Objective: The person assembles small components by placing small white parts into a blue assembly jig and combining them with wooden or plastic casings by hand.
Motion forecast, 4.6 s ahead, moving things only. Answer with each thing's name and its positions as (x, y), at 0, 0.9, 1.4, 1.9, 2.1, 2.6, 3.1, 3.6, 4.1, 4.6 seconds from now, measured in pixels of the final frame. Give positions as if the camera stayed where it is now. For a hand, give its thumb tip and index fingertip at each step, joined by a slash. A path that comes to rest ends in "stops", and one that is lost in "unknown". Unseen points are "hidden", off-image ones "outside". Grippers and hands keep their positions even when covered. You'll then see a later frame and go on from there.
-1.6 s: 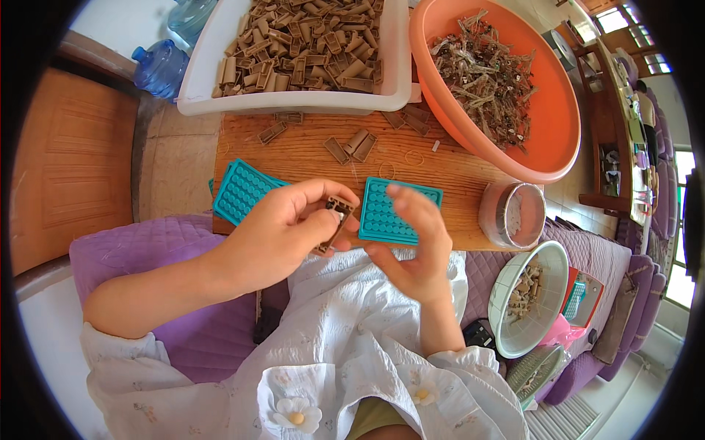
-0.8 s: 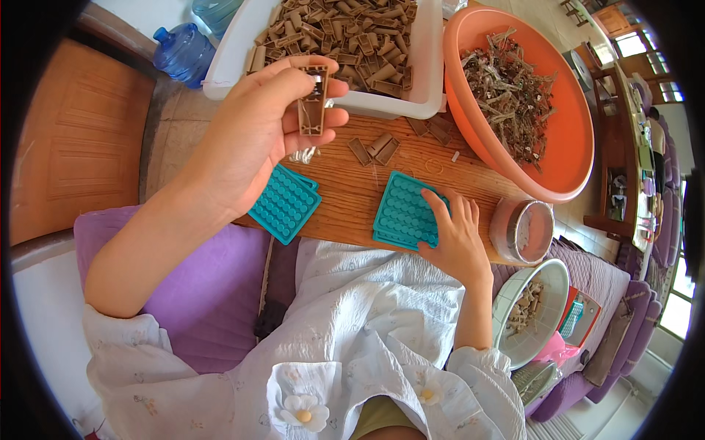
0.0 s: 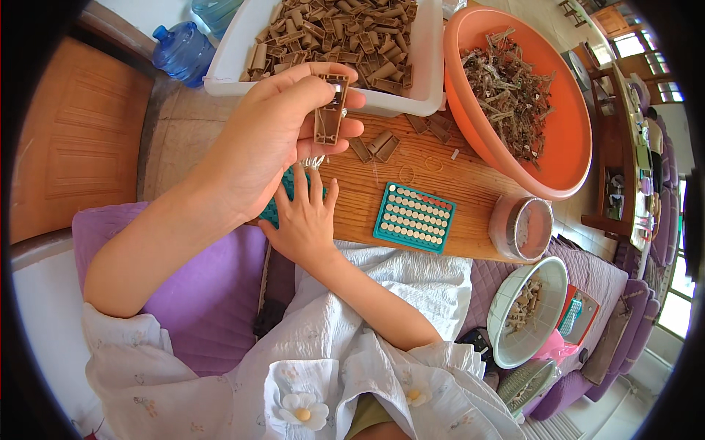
brown casing half with circuit and wire lights: (329, 109) (364, 197) (365, 204) (378, 211) (384, 218) (369, 215) (371, 216) (380, 235) (373, 243) (367, 267)
empty teal plastic tray: (281, 198) (280, 182) stops
silver button battery: hidden hidden hidden (444, 218) (394, 222) hidden hidden hidden hidden hidden
silver button battery: hidden hidden hidden hidden hidden hidden hidden (423, 237) (380, 248) hidden
left hand: (327, 84)/(352, 75) (363, 187)/(388, 184) (368, 197)/(390, 191) (380, 215)/(397, 194) (386, 226)/(399, 205) (368, 219)/(385, 217) (365, 223)/(386, 218) (382, 246)/(393, 231) (368, 255)/(382, 239) (349, 279)/(362, 266)
right hand: (268, 222)/(279, 176) (461, 202)/(464, 189) (454, 212)/(452, 202) (440, 222)/(464, 204) (397, 227)/(424, 217) (434, 218)/(442, 206) (454, 218)/(455, 208) (423, 243)/(466, 227) (375, 249)/(401, 244) (371, 273)/(370, 233)

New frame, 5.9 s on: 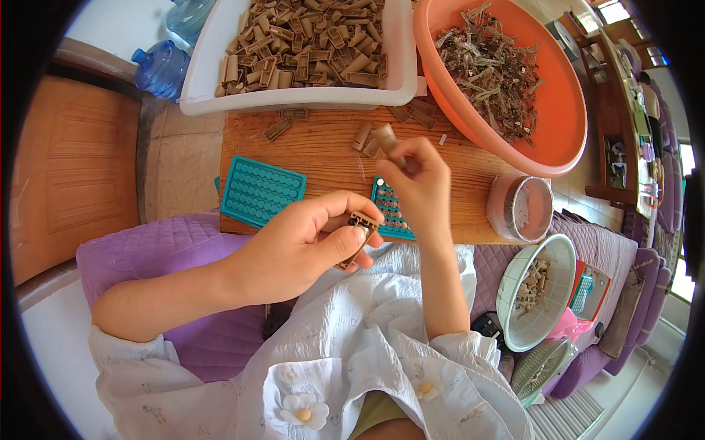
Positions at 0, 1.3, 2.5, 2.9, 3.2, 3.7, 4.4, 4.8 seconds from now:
brown casing half with circuit and wire lights: (358, 236) (353, 195) (345, 224) (351, 246) (355, 228) (358, 222) (350, 230) (353, 237)
brown plastic casing half: (388, 143) (366, 199) (359, 223) (368, 251) (369, 231) (373, 228) (356, 231) (357, 237)
small white plastic tab: hidden hidden hidden hidden hidden (540, 198) (389, 199) (379, 212)
left hand: (364, 234)/(381, 224) (366, 224)/(367, 173) (348, 200)/(367, 227) (357, 230)/(353, 259) (352, 210)/(370, 239) (366, 234)/(379, 220) (340, 195)/(370, 211) (350, 204)/(373, 210)
right hand: (382, 168)/(389, 154) (347, 224)/(362, 198) (535, 195)/(530, 185) (523, 196)/(521, 195) (530, 200)/(530, 193) (543, 203)/(542, 192) (405, 195)/(407, 192) (390, 211)/(393, 206)

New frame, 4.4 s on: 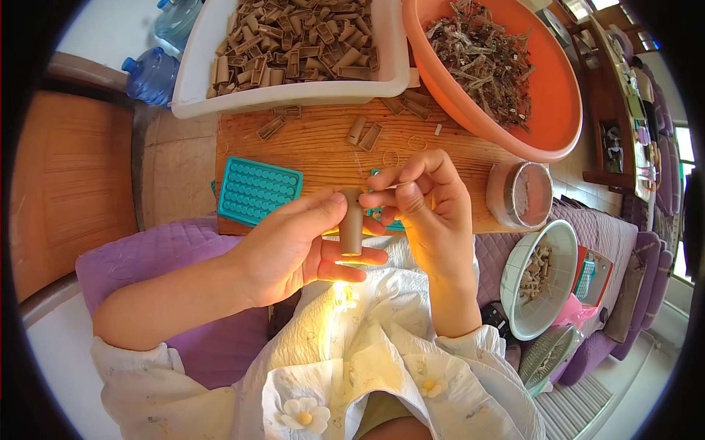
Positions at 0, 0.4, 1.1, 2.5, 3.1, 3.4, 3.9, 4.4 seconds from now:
brown casing half with circuit and wire lights: (348, 223) (351, 230) (349, 234) (572, 245) hidden hidden hidden hidden
brown plastic casing half: (354, 223) (356, 230) (353, 234) (574, 245) hidden hidden hidden hidden
brown plastic casing half: (271, 128) (271, 128) (271, 128) hidden hidden hidden (331, 155) (329, 189)
small circuit board with wire lights: hidden hidden hidden hidden hidden hidden (543, 65) (528, 62)
small white plastic tab: (386, 189) (377, 203) (367, 216) hidden hidden hidden hidden hidden
left hand: (336, 188)/(368, 203) (347, 196)/(371, 202) (349, 204)/(367, 199) (301, 151)/(302, 136) (276, 151)/(277, 135) (300, 157)/(300, 145) (351, 169)/(340, 164) (367, 202)/(355, 192)
right hand: (402, 184)/(404, 181) (388, 201)/(390, 196) (374, 218)/(378, 214) (576, 252)/(583, 243) (540, 122)/(534, 107) (504, 105)/(499, 100) (547, 71)/(544, 58) (538, 69)/(531, 59)

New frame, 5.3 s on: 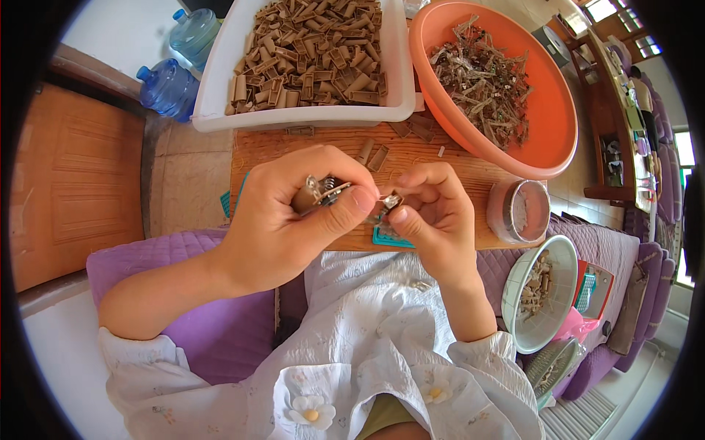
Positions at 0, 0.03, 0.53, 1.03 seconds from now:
small circuit board with wire lights: (390, 205) (393, 202) (378, 224) (370, 229)
right hand: (388, 220)/(397, 187) (392, 216)/(401, 184) (386, 229)/(382, 199) (375, 235)/(373, 209)

